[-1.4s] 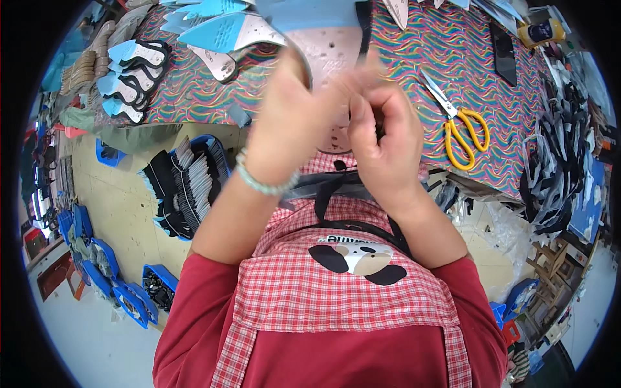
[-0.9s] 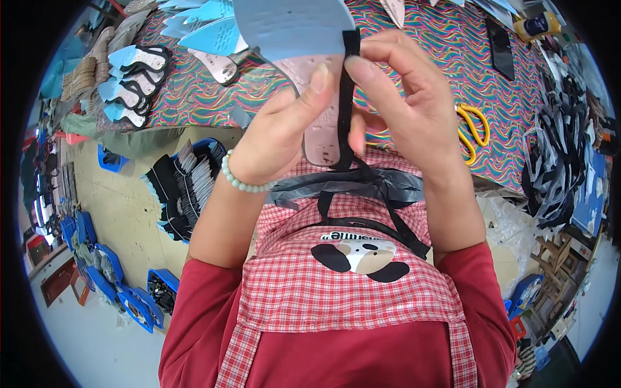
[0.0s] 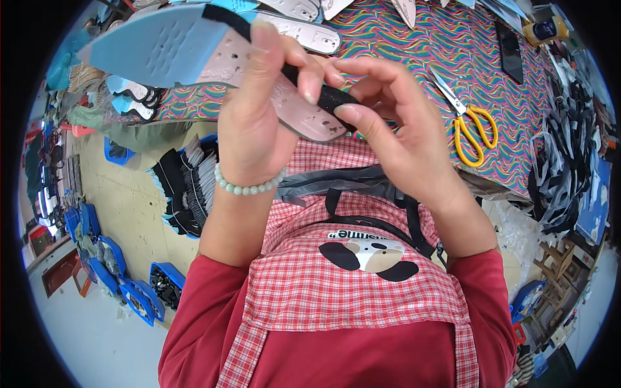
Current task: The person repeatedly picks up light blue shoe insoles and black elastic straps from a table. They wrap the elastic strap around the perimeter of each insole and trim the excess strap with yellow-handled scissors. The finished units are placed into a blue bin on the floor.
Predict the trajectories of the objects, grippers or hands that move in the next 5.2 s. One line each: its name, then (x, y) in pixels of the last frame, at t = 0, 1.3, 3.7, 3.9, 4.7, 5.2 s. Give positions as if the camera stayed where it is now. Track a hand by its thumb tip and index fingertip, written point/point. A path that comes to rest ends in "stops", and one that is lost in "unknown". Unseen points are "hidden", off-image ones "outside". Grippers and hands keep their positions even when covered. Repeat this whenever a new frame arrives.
blue-toed pink insole: (223, 63) (352, 109) (86, 118) (78, 151) (290, 84) (276, 88)
black elastic strap: (335, 100) (408, 96) (256, 147) (263, 125) (370, 122) (365, 123)
black smartphone: (509, 52) (509, 52) (509, 52) (537, 54) (497, 51) (497, 51)
left hand: (257, 38)/(308, 69) (352, 144)/(347, 120) (96, 144)/(101, 132) (81, 149)/(84, 136) (300, 79)/(327, 80) (283, 80)/(311, 77)
right hand: (346, 114)/(344, 69) (394, 117)/(391, 68) (515, 85)/(538, 92) (495, 65)/(534, 77) (513, 82)/(513, 69) (509, 76)/(517, 65)

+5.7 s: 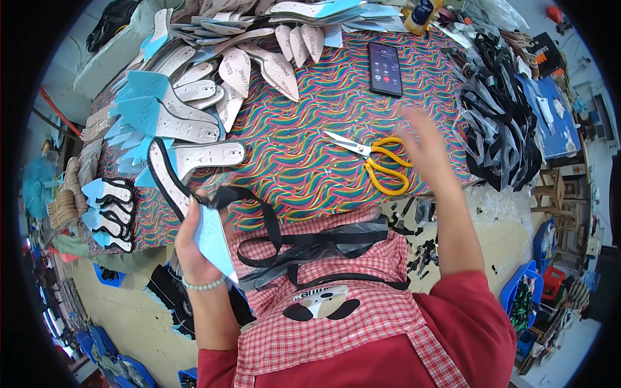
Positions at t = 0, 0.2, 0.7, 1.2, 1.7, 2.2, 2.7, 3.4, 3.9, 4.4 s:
blue-toed pink insole: (192, 211) (219, 193) (209, 212) (211, 198) (240, 195) (246, 229) (81, 198) (101, 191) stops
blue-toed pink insole: (192, 158) (192, 158) (192, 158) (192, 158) (192, 158) (192, 158) (192, 158) (189, 157) (239, 155) (208, 175)
blue-toed pink insole: hidden hidden hidden hidden hidden hidden hidden hidden (242, 147) (216, 152)
black elastic strap: (270, 221) (278, 245) (257, 229) (245, 167) (245, 167) (245, 167) (273, 211) (268, 171) (279, 186) (280, 209)
yellow-handled scissors: (369, 154) (370, 158) (317, 240) (342, 179) (311, 182) stops
left hand: (192, 203)/(205, 187) (222, 183)/(238, 170) (213, 196)/(233, 180) (233, 194)/(251, 184) (257, 212)/(261, 194) (240, 202)/(250, 167) (108, 222)/(103, 200) (212, 154)/(220, 151) (230, 192)/(220, 167) (241, 171)/(195, 154)
right hand: (399, 133)/(397, 112) (388, 178)/(388, 150) (318, 270)/(303, 211) (359, 187)/(360, 154) (288, 210)/(284, 193) (271, 220)/(272, 223) (298, 124)/(287, 113) (275, 129)/(263, 120) (273, 139)/(254, 130) (221, 157)/(220, 137)

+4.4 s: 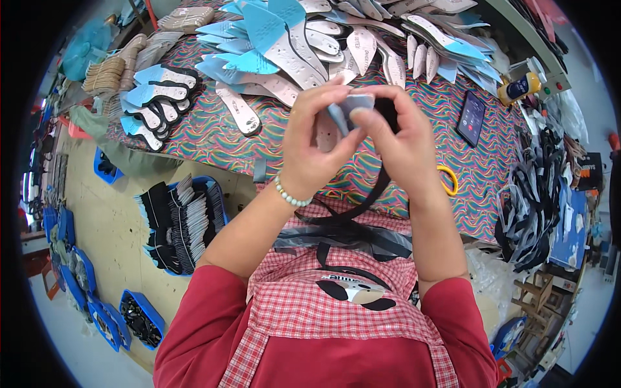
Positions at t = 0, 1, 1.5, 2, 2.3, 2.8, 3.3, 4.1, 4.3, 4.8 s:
blue-toed pink insole: (338, 118) (292, 167) (291, 149) (320, 149) (319, 157) (301, 136) (317, 115) (272, 118) (265, 129) (341, 171)
blue-toed pink insole: (359, 105) (348, 96) (362, 92) stops
black elastic strap: (378, 184) (348, 180) (342, 187) (360, 191) (346, 193) (346, 167) (360, 182) (357, 165) (344, 175) (366, 166)
left hand: (364, 134)/(343, 94) (296, 161)/(296, 139) (301, 150)/(311, 133) (330, 154)/(335, 149) (329, 158)/(331, 141) (298, 121)/(332, 111) (345, 131)/(344, 114) (286, 106)/(320, 128) (261, 105)/(293, 121) (325, 177)/(328, 157)
right hand: (366, 112)/(369, 96) (359, 84)/(358, 74) (335, 153)/(329, 151) (352, 158)/(356, 149) (345, 163)/(349, 156) (358, 170)/(349, 163) (343, 169)/(356, 167) (351, 173)/(358, 137) (332, 195)/(346, 160) (369, 184)/(369, 158)

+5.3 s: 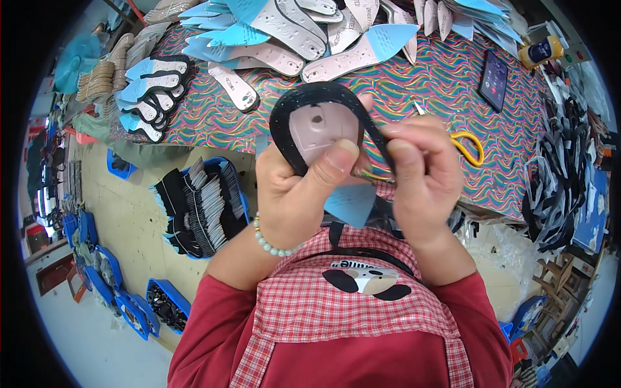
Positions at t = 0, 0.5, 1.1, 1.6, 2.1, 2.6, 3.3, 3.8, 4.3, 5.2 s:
blue-toed pink insole: (330, 147) (313, 149) (306, 130) (288, 127) (146, 139) (323, 97) (329, 101) (355, 163) (355, 157) (150, 82)
black elastic strap: (376, 136) (357, 166) (350, 157) (331, 147) (277, 141) (378, 97) (286, 149) (286, 149) (286, 149) (362, 103)
yellow-handled scissors: (454, 142) (454, 142) (454, 142) (454, 142) (445, 146) (435, 215) (453, 163) (470, 170) stops
left hand: (349, 148)/(355, 125) (303, 98)/(344, 115) (319, 123)/(332, 129) (319, 151)/(334, 135) (168, 134)/(190, 103) (340, 84)/(364, 82) (357, 117)/(368, 116) (352, 138)/(358, 126) (366, 118)/(393, 103) (359, 144)/(348, 97)
right hand: (384, 146)/(392, 129) (352, 173)/(365, 163) (359, 167)/(352, 172) (332, 173)/(329, 155) (449, 169)/(462, 140) (414, 218)/(436, 158) (458, 180)/(467, 158) (389, 149)/(369, 114) (369, 162)/(353, 170) (413, 85)/(415, 77)

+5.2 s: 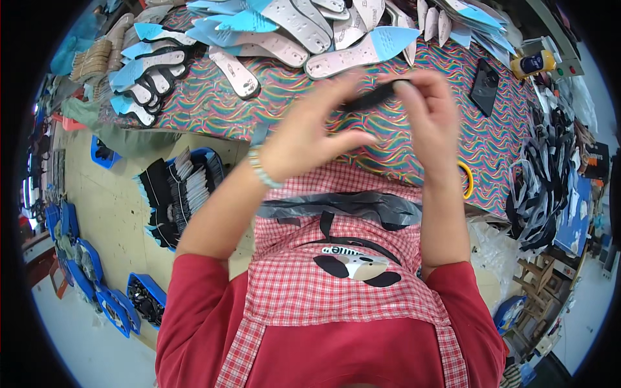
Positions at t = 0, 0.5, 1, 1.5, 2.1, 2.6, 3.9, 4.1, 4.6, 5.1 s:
blue-toed pink insole: (363, 51) (363, 51) (363, 51) (363, 51) (363, 51) (363, 51) (363, 51) (363, 51) (367, 42) (337, 127)
black elastic strap: (369, 97) (472, 224) (476, 188) (379, 188) (329, 199) (330, 201) (364, 173) (448, 182) (402, 194) (384, 157)
black smartphone: (484, 86) (484, 86) (493, 89) (503, 90) (489, 81) (490, 87) (503, 100) stops
left hand: (360, 136)/(352, 91) (297, 208)/(298, 202) (300, 202)/(303, 194) (357, 141)/(372, 139) (290, 148)/(306, 150) (287, 150)/(303, 151) (378, 144)/(388, 146) (384, 197)/(385, 197) (381, 57)/(370, 30) (356, 123)/(359, 107)
right hand: (416, 85)/(418, 78) (550, 186)/(549, 179) (494, 99)/(493, 95) (446, 63)/(473, 55) (465, 70)/(506, 85) (468, 73)/(507, 92) (497, 117)/(505, 100) (545, 158)/(551, 141) (398, 151)/(387, 143) (386, 128)/(383, 119)

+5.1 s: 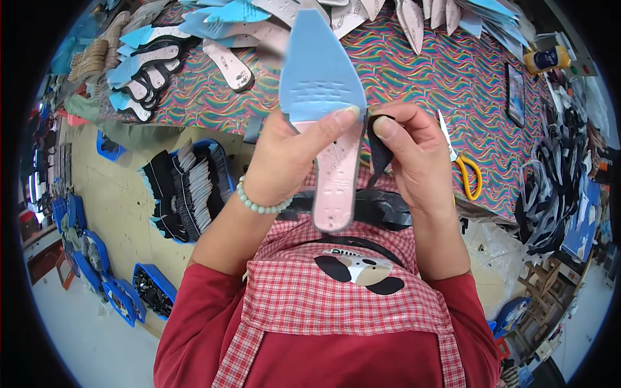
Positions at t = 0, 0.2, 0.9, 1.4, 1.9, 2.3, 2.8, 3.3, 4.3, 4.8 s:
blue-toed pink insole: (327, 121) (321, 124) (333, 103) (356, 78) (364, 100) (275, 86) (267, 91) (372, 149) (350, 128) (340, 123)
black elastic strap: (378, 155) (371, 162) (379, 130) (376, 197) (378, 165) (356, 162) (375, 128) (396, 132) (392, 149) (372, 149)
left hand: (348, 116)/(353, 98) (337, 121)/(342, 103) (321, 69)/(367, 64) (373, 66)/(377, 76) (384, 119)/(406, 134) (320, 80)/(347, 103) (266, 49)/(320, 56) (366, 160)/(365, 141) (375, 81)/(384, 107) (361, 113)/(368, 130)
right hand: (382, 122)/(380, 111) (365, 123)/(370, 111) (392, 128)/(372, 117) (380, 139)/(387, 135) (399, 107)/(397, 97) (366, 139)/(362, 102) (351, 149)/(359, 123) (401, 147)/(404, 107) (371, 156)/(381, 139) (376, 165)/(372, 172)

